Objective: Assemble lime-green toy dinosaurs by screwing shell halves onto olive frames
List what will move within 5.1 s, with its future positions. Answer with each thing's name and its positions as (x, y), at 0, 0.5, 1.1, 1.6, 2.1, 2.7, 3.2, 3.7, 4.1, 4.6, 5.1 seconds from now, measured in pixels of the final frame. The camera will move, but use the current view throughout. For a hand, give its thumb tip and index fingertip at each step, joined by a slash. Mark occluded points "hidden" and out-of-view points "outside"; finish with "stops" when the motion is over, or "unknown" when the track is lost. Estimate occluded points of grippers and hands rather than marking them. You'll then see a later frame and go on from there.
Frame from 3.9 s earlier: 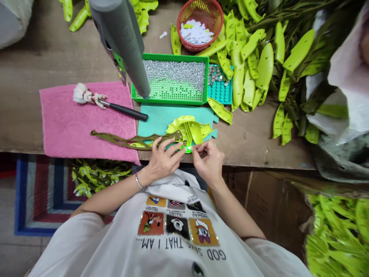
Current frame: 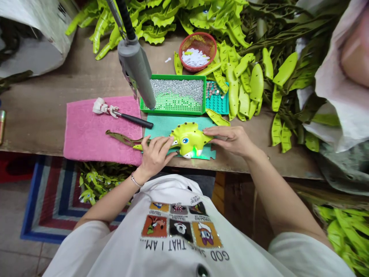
lime dinosaur head shell with blue eye: (186, 141) (186, 141) (187, 138) (186, 131) (191, 131) (186, 138) (183, 150) (183, 138) stops
olive frame of the dinosaur head: (128, 142) (128, 141) (128, 137) (121, 133) (114, 128) (113, 131) (120, 137) (122, 130) (123, 128) stops
left hand: (174, 151)/(174, 138) (172, 149)/(172, 139) (167, 147)/(171, 138) (170, 141)/(170, 131) (137, 137)/(139, 124) (138, 143)/(141, 136) (156, 155)/(158, 140) (167, 148)/(169, 132) (170, 143)/(173, 132) (169, 140)/(174, 131) (173, 147)/(173, 128)
right hand: (209, 140)/(203, 135) (205, 143)/(202, 131) (203, 133)/(203, 134) (190, 146)/(188, 140) (161, 135)/(158, 124) (141, 145)/(139, 143) (205, 132)/(203, 139) (197, 124)/(193, 125) (196, 124)/(194, 124) (234, 113)/(226, 111) (298, 104)/(314, 99)

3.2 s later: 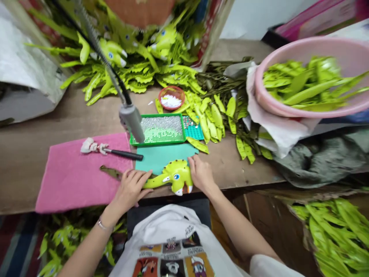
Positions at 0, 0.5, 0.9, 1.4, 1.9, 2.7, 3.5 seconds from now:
lime dinosaur head shell with blue eye: (176, 176) (174, 165) (173, 165) (172, 164) (172, 163) (174, 165) (170, 167)
olive frame of the dinosaur head: (114, 173) (116, 165) (116, 163) (121, 163) stops
olive frame of the dinosaur tail: hidden hidden hidden hidden hidden (217, 136) (227, 145)
left hand: (150, 186)/(151, 171) (160, 177)/(161, 161) (162, 171)/(165, 161) (162, 169)/(165, 160) (166, 175)/(164, 157) (172, 179)/(175, 154) (173, 179)/(171, 156)
right hand: (192, 157)/(191, 163) (183, 151)/(181, 152) (183, 151)/(181, 151) (210, 139)/(204, 138) (249, 129)/(257, 125) (202, 155)/(205, 152) (197, 154)/(189, 159)

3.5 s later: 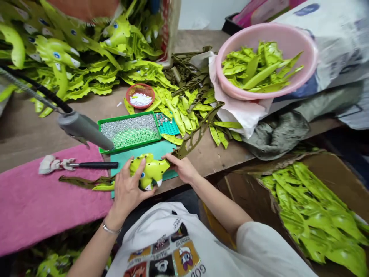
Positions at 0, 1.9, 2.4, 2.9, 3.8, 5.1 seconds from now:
lime dinosaur head shell with blue eye: (147, 171) hidden hidden (104, 186) (126, 176) (117, 180)
olive frame of the dinosaur head: (86, 183) hidden hidden (58, 175) (49, 164) (15, 173)
olive frame of the dinosaur tail: (195, 138) hidden hidden (168, 174) (170, 172) (172, 164)
short olive grip cover: hidden hidden hidden (302, 116) (186, 154) (141, 181)

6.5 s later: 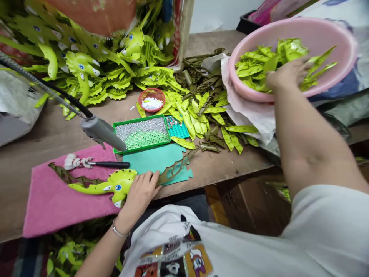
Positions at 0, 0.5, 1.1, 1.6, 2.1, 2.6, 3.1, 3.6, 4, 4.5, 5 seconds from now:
lime dinosaur head shell with blue eye: (120, 185) (117, 184) (115, 186) (114, 189) (118, 186) (113, 187) (113, 187) (109, 189) (108, 188) (111, 184) (109, 185)
olive frame of the dinosaur head: (74, 179) (75, 180) (74, 182) (75, 183) (73, 182) (70, 180) stops
olive frame of the dinosaur tail: (175, 169) (174, 167) (172, 167) (173, 169) (175, 165) (174, 166) (169, 169) (169, 170) (176, 162) (179, 161) (180, 162)
lime tail shell, outer half: hidden hidden hidden hidden hidden hidden (210, 130) (163, 174) (161, 176) (161, 181) (162, 179)
left hand: (156, 183)/(158, 173) (158, 183)/(155, 172) (162, 186)/(154, 178) (162, 190)/(155, 178) (157, 186)/(155, 179) (153, 186)/(152, 179) (160, 179)/(158, 169) (157, 178)/(160, 180) (150, 171)/(154, 171) (157, 172)/(154, 183) (161, 183)/(157, 186)

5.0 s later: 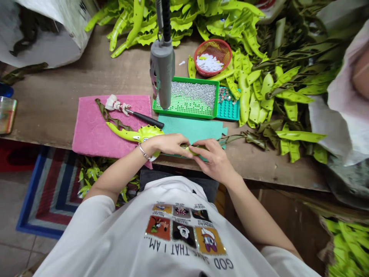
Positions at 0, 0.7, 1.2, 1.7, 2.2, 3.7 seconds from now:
lime dinosaur head shell with blue eye: (146, 135) (147, 135) (146, 135) (148, 139) (144, 123) (139, 118)
olive frame of the dinosaur head: (112, 119) (112, 117) (110, 117) (113, 120) (106, 105) (104, 100)
olive frame of the dinosaur tail: (225, 141) (205, 142) (207, 142) (203, 143) (212, 142) (203, 137)
lime tail shell, outer half: (195, 151) (198, 148) (198, 149) (197, 150) (205, 141) (206, 137)
left hand: (196, 154)/(185, 155) (192, 156)/(188, 150) (192, 156)/(188, 149) (175, 152)/(182, 143) (183, 139)/(192, 125) (211, 140)/(208, 135)
right hand: (194, 155)/(187, 149) (221, 142)/(218, 146) (222, 143)/(220, 148) (217, 144)/(222, 145) (188, 144)/(182, 136) (213, 141)/(213, 136)

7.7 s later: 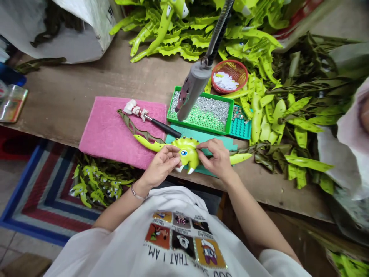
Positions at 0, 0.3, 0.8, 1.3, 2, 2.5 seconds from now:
olive frame of the dinosaur tail: (235, 153) (226, 156) stops
lime tail shell, outer half: (239, 158) (226, 161) stops
left hand: (182, 159)/(178, 152) (182, 162)/(178, 153) (167, 160)/(161, 156) (156, 149)/(153, 142) (159, 148)/(161, 144) (160, 147)/(161, 143)
right hand: (200, 148)/(198, 150) (189, 161)/(187, 154) (178, 150)/(175, 150) (207, 122)/(204, 118) (208, 116)/(207, 111) (182, 169)/(180, 169)

